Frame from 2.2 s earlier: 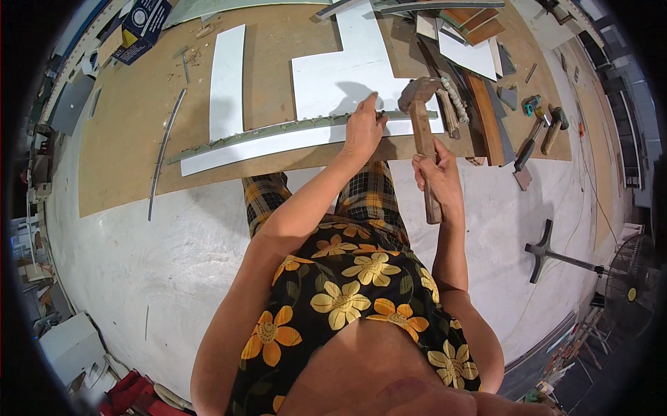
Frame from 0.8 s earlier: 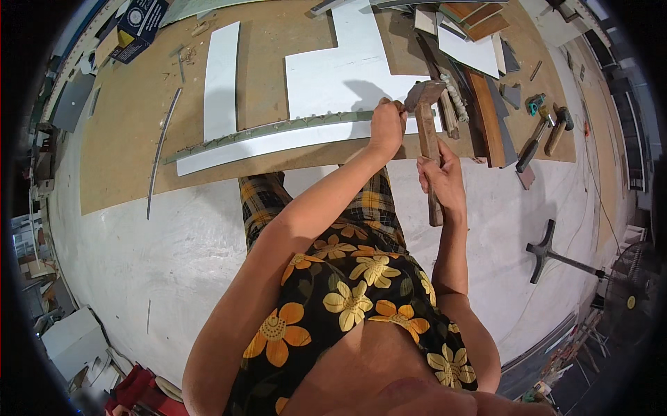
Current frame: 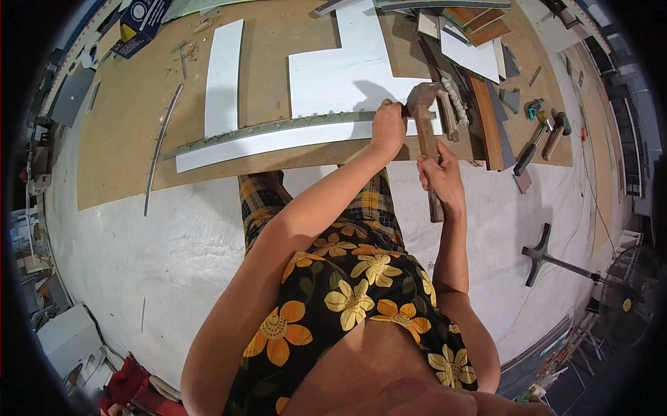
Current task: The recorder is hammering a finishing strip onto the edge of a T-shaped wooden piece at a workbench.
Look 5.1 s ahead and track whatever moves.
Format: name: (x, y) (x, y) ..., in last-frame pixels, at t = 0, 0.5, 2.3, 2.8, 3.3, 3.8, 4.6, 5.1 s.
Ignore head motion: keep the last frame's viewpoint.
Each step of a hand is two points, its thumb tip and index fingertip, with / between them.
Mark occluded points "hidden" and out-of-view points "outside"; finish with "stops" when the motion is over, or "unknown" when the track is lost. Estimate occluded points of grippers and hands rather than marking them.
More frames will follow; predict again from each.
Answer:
wooden-handled hammer: (425, 133) (430, 134) (404, 129) (392, 129) (355, 131) (348, 129) (333, 124) (333, 125)
long green edging strip: (302, 122) (303, 122) (295, 121) (288, 122) (283, 122) stops
left hand: (402, 115)/(402, 113) (402, 116)/(403, 112) (378, 114)/(377, 113) (351, 125)/(345, 108) (325, 119)/(324, 116) (328, 119)/(325, 119) (319, 122)/(309, 114) (314, 119)/(311, 115)
right hand: (421, 158)/(419, 143) (423, 159)/(422, 148) (400, 156)/(398, 133) (390, 159)/(387, 135) (356, 160)/(352, 137) (349, 157)/(346, 135) (336, 153)/(331, 132) (333, 155)/(330, 134)

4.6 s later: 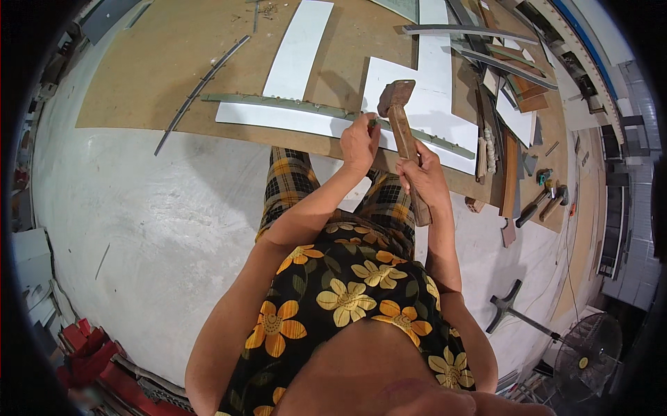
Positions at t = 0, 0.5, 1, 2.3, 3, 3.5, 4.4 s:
wooden-handled hammer: (403, 134) (402, 135) (398, 137) (387, 126) (405, 155) (426, 167) (408, 167)
long green edging strip: (344, 114) (342, 114) (339, 112) (336, 112) (332, 114) (325, 111) (325, 108)
left hand: (377, 127)/(371, 116) (374, 122)/(371, 118) (373, 122)/(370, 120) (357, 117)/(353, 115) (345, 128)/(345, 113) (295, 114)/(291, 89) (245, 97)/(241, 96)
right hand: (399, 161)/(396, 140) (395, 162)/(394, 142) (392, 161)/(390, 142) (382, 153)/(379, 136) (403, 181)/(398, 162) (419, 190)/(418, 170) (402, 193)/(399, 173)

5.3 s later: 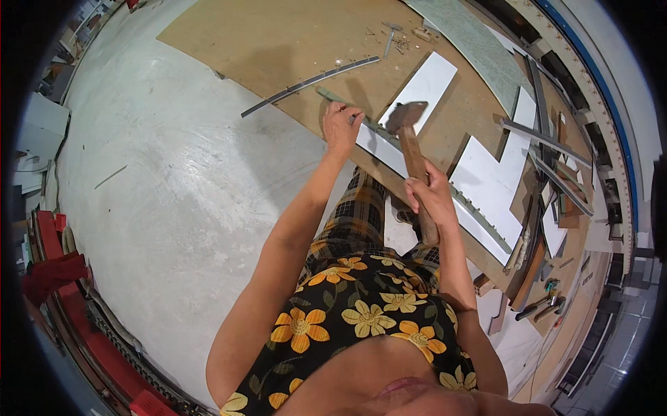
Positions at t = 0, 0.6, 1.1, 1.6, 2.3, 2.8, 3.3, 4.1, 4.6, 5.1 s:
wooden-handled hammer: (413, 156) (381, 130) (383, 126) (386, 128) (403, 119) (476, 153) (500, 181) (498, 172) (491, 173) (491, 173)
long green edging strip: (415, 159) (418, 162) (412, 157) (413, 160) (428, 172) (432, 174) (441, 172) (452, 139) stops
left hand: (361, 116)/(358, 111) (362, 121)/(360, 115) (362, 118)/(359, 113) (361, 120)/(358, 116) (354, 117)/(351, 108) (439, 160)/(442, 148) (436, 176)/(445, 172) (465, 151)/(467, 145) (468, 156)/(469, 149) (468, 156)/(469, 150)
right hand: (409, 181)/(405, 163) (376, 149)/(373, 138) (378, 149)/(375, 137) (378, 149)/(377, 139) (395, 139)/(394, 129) (466, 164)/(465, 164) (488, 192)/(488, 192) (487, 184)/(486, 182) (481, 184)/(481, 185) (481, 183)/(481, 183)

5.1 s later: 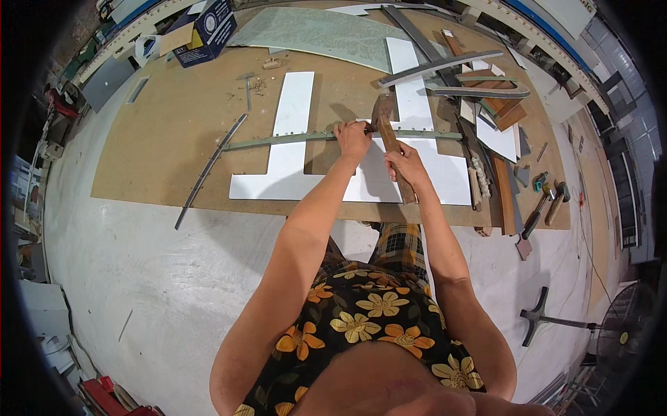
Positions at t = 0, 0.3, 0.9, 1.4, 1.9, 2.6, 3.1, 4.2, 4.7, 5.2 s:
wooden-handled hammer: (389, 138) (394, 136) (400, 137) (409, 138) (438, 141) (455, 145) (404, 137) (336, 130) (320, 134) (324, 131)
long green edging strip: (347, 134) (348, 134) (346, 135) (347, 133) (346, 133) (343, 133) (347, 133) (329, 131) (336, 135) (337, 132)
left hand: (369, 136)/(367, 130) (370, 138)/(367, 129) (373, 131)/(375, 130) (375, 137)/(376, 130) (376, 138)/(376, 133) (375, 139)/(377, 133) (352, 135)/(346, 114) (305, 134)/(295, 118) (302, 139)/(296, 124) (314, 132)/(310, 129)
right hand: (385, 153)/(387, 153) (389, 152)/(390, 153) (397, 154)/(397, 153) (405, 154)/(405, 153) (430, 155)/(432, 155) (448, 157)/(448, 158) (400, 153)/(400, 151) (335, 146)/(339, 147) (319, 150)/(323, 151) (324, 147)/(327, 146)

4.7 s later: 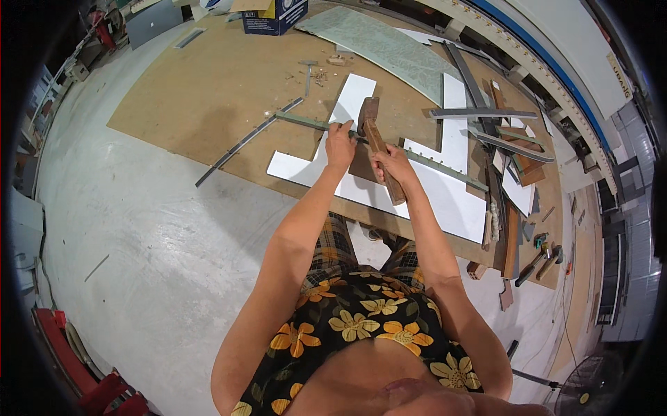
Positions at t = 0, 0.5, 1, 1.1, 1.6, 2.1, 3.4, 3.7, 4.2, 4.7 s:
wooden-handled hammer: (376, 141) (381, 140) (381, 143) (381, 145) (383, 144) (383, 144) (358, 125) (354, 125) (338, 119) (400, 181)
left hand: (351, 140)/(350, 125) (363, 138)/(360, 133) (362, 137)/(361, 134) (362, 137)/(361, 135) (362, 139)/(361, 137) (360, 141)/(359, 137) (336, 131)/(335, 126) (336, 130)/(335, 127) (344, 136)/(348, 134) (327, 131)/(330, 125)
right hand: (372, 155)/(374, 157) (377, 155)/(379, 155) (375, 158)/(378, 157) (376, 159)/(378, 157) (378, 159)/(380, 158) (378, 158)/(381, 159) (356, 143)/(357, 141) (350, 141)/(352, 139) (336, 132)/(337, 131) (398, 200)/(395, 191)

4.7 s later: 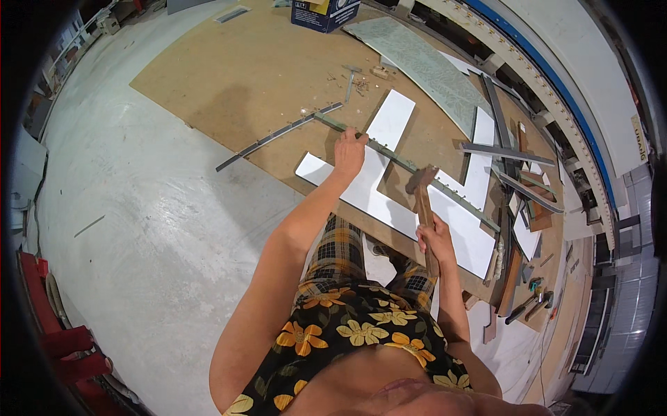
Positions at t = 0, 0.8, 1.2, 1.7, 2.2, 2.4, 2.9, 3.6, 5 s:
wooden-handled hammer: (424, 208) (424, 233) (422, 230) (419, 230) (416, 227) (414, 224) (444, 227) (444, 221) (432, 223)
long green edging strip: (409, 165) (403, 153) (298, 73) (279, 90) (284, 99) stops
left hand: (360, 142)/(364, 137) (357, 136)/(357, 126) (250, 107)/(243, 101) (234, 124)/(228, 123) (283, 112)/(275, 98) (353, 148)/(351, 130) (412, 209)/(417, 194) (441, 231)/(436, 231) (431, 231)/(427, 228)
right hand: (419, 226)/(417, 217) (418, 246)/(417, 234) (415, 247)/(416, 234) (411, 247)/(415, 231) (408, 244)/(409, 230) (407, 242)/(406, 229) (433, 240)/(434, 228) (430, 235)/(447, 228) (484, 269)/(487, 268)

